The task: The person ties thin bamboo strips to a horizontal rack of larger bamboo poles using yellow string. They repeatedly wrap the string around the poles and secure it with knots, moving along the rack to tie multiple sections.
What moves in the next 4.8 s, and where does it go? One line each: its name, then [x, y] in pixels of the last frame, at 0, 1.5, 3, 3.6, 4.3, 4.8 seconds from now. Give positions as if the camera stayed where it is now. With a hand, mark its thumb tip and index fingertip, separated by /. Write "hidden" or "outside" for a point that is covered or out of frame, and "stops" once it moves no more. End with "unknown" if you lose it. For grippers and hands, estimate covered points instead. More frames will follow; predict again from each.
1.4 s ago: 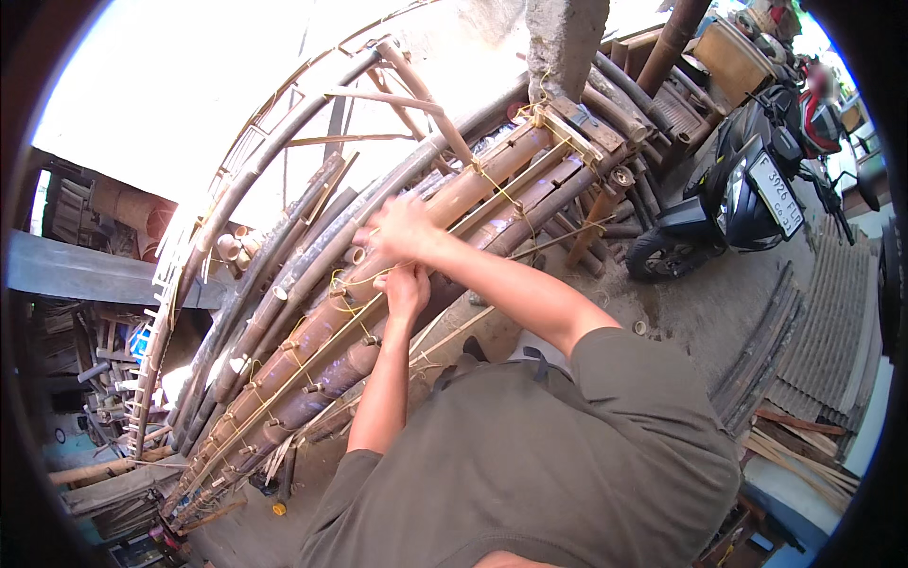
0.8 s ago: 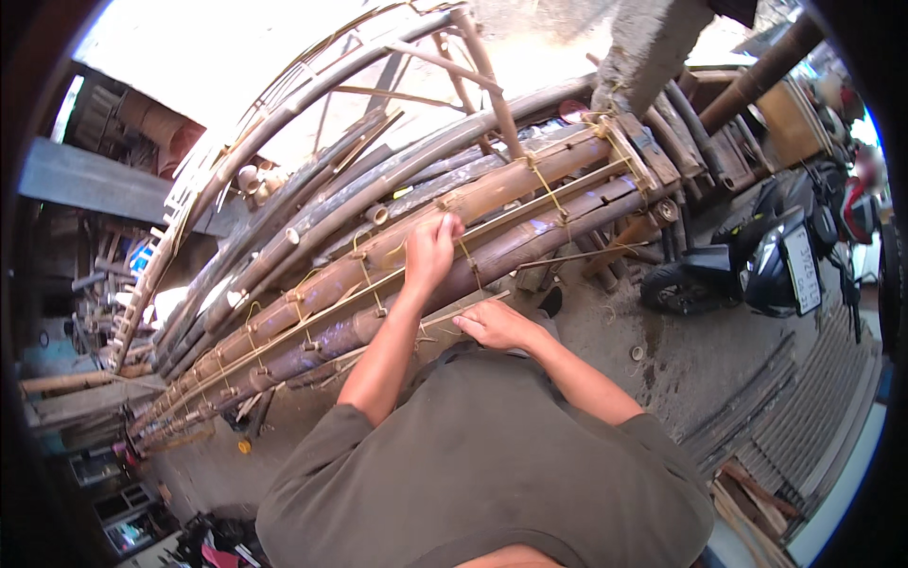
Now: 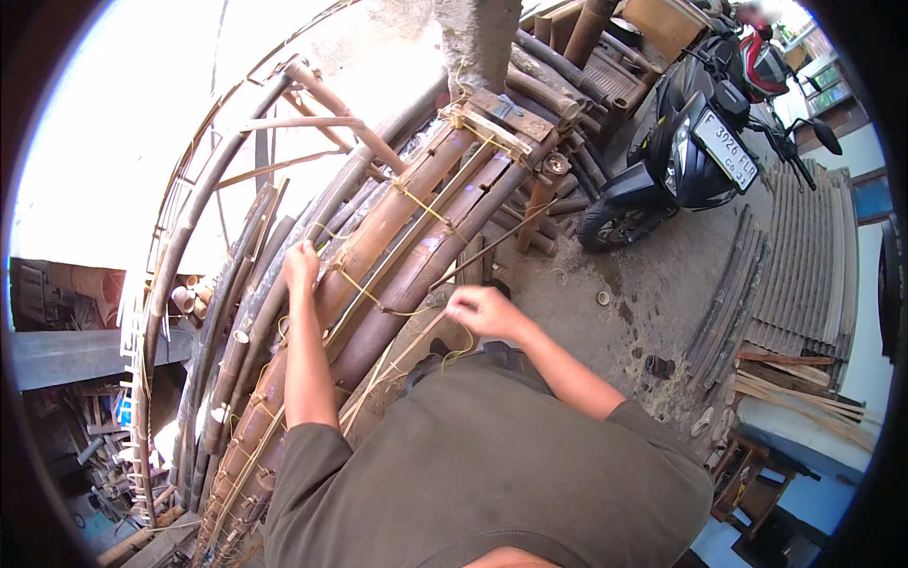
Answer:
yellow string: [372, 297] [354, 289] stops
yellow string: [484, 139] [518, 138] [530, 144] [533, 158] [536, 153] [530, 114]
left hand: [307, 240]/[307, 244] [505, 177]/[498, 168] [492, 178]/[485, 167] [513, 182]/[497, 171] [505, 179]/[503, 183] [506, 179]/[493, 161]
right hand: [454, 307]/[457, 309] [546, 160]/[538, 165] [557, 178]/[552, 184] [560, 188]/[555, 194] [565, 171]/[559, 177] [562, 122]/[555, 124]

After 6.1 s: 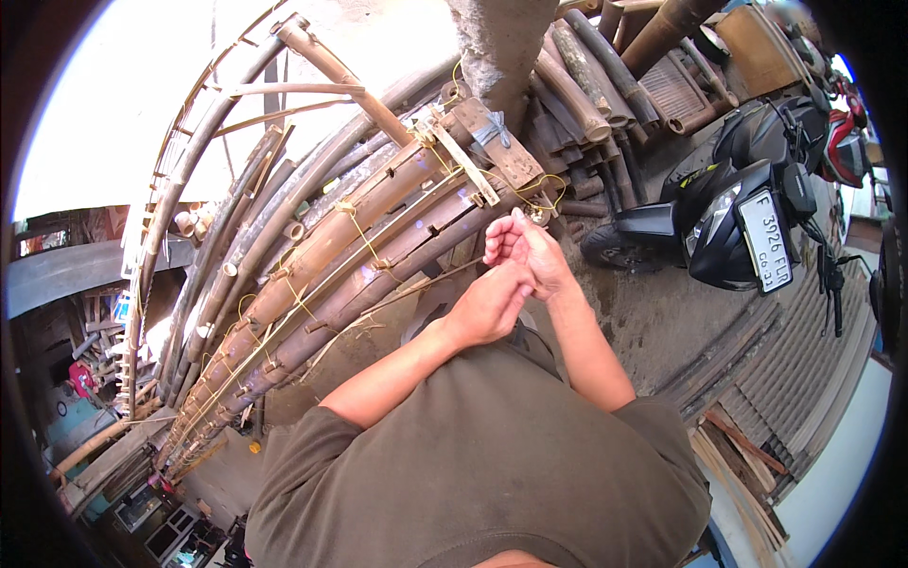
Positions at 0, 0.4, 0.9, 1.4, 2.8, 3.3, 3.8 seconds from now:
yellow string: [528, 189] [523, 202] [517, 200] [480, 178] [465, 183] [474, 183] [489, 202]
left hand: [522, 285]/[526, 280] [492, 256]/[488, 247] [479, 252]/[474, 262] [470, 194]/[464, 195] [476, 218]/[481, 213] [479, 206]/[484, 207] [474, 195]/[473, 199]
right hand: [519, 215]/[488, 235] [504, 246]/[492, 249] [561, 195]/[556, 224] [501, 194]/[508, 189] [477, 204]/[487, 204] [488, 186]/[499, 184] [499, 217]/[508, 221]

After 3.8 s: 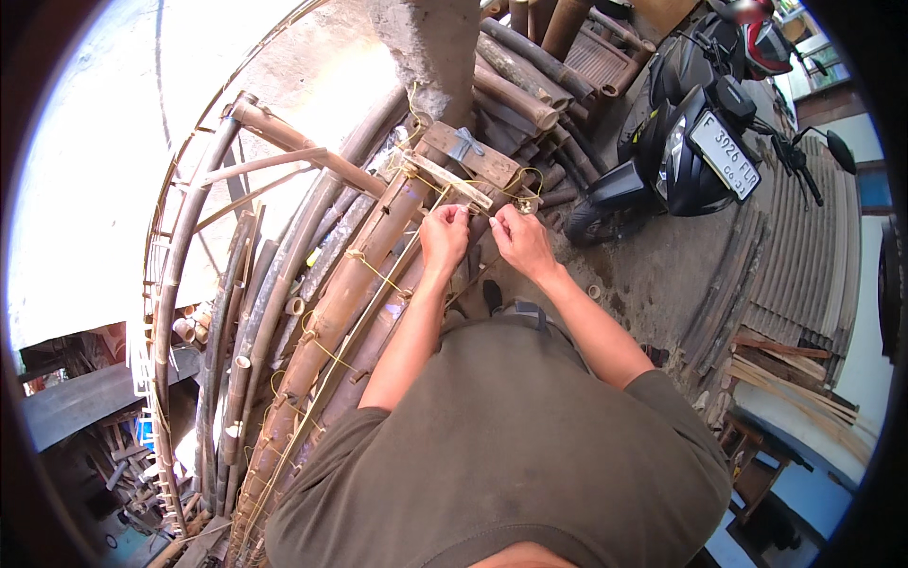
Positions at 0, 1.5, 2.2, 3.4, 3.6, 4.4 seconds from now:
yellow string: [480, 210] [467, 197] [460, 190] [488, 245] [466, 190] [445, 194]
left hand: [463, 209]/[463, 213] [470, 235]/[468, 212] [458, 228]/[459, 222] [477, 246]/[475, 243] [452, 213]/[450, 214] [461, 220]/[459, 214]
right hand: [494, 219]/[502, 220] [487, 198]/[491, 194] [473, 235]/[476, 231] [501, 249]/[503, 248] [492, 218]/[492, 214] [467, 213]/[466, 210]

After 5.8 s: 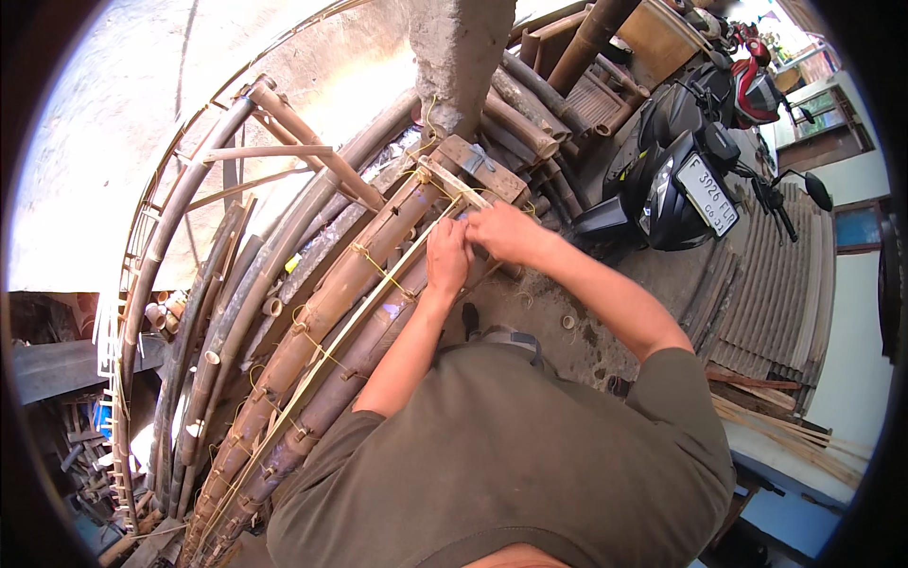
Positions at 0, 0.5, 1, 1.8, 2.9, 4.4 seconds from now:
yellow string: [461, 203] [472, 198] [478, 215] [464, 220] [471, 220] [474, 220]
right hand: [483, 240]/[479, 238] [492, 216]/[495, 212] [492, 252]/[491, 248] [481, 225]/[479, 223] [480, 216]/[471, 215] [481, 217]/[476, 213]

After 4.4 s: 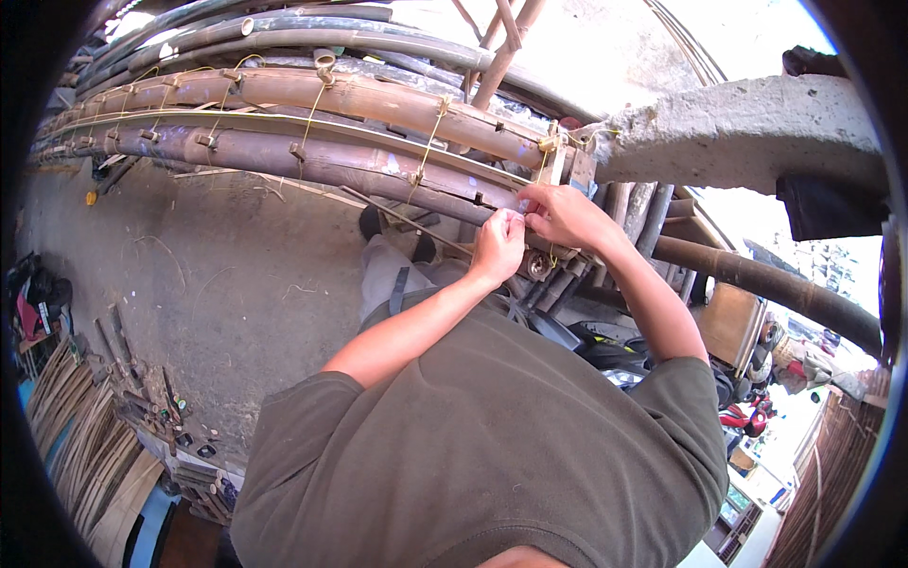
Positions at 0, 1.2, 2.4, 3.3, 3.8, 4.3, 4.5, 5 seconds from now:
right hand: [534, 219]/[534, 212] [529, 216]/[533, 213] [551, 217]/[551, 211] [529, 200]/[531, 195] [532, 211]/[528, 204] stops

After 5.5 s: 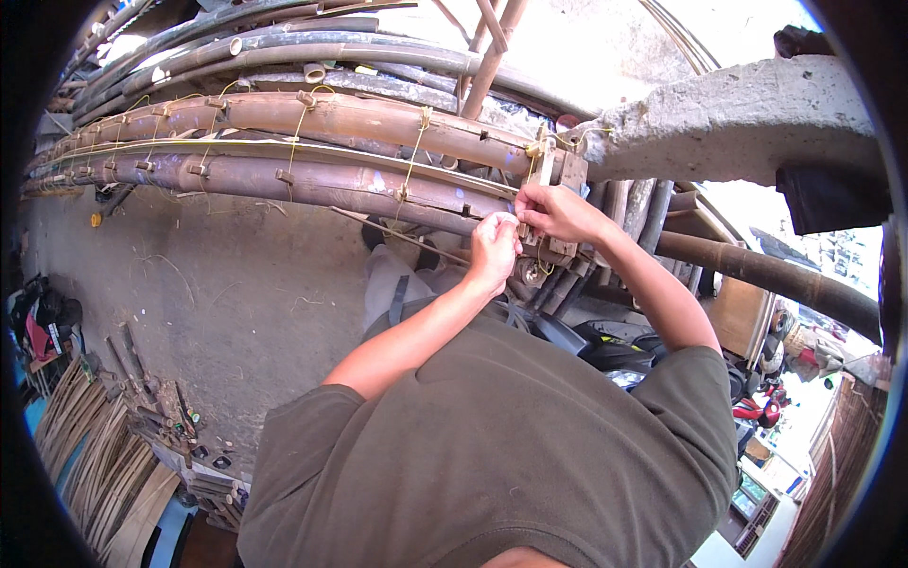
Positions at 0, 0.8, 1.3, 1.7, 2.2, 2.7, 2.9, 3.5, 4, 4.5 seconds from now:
yellow string: [516, 217] [517, 220] [527, 222] [553, 228] [550, 222] [571, 186] [574, 205] [529, 222] [488, 252] [446, 261]
left hand: [514, 218]/[518, 223] [509, 223]/[513, 230] [514, 234]/[511, 217] [512, 236]/[516, 215] [504, 231]/[509, 213] [497, 185]/[495, 177] [494, 188]/[492, 181] [494, 188]/[494, 174] [333, 224]/[335, 215] [179, 243]/[179, 231]
right hand: [521, 213]/[524, 214] [533, 214]/[539, 205] [540, 226]/[543, 215] [543, 233]/[549, 222] [540, 211]/[545, 206] [560, 128]/[549, 149] [520, 236]/[524, 250] [469, 265]/[477, 267] [395, 253]/[409, 250] [256, 247]/[269, 242]

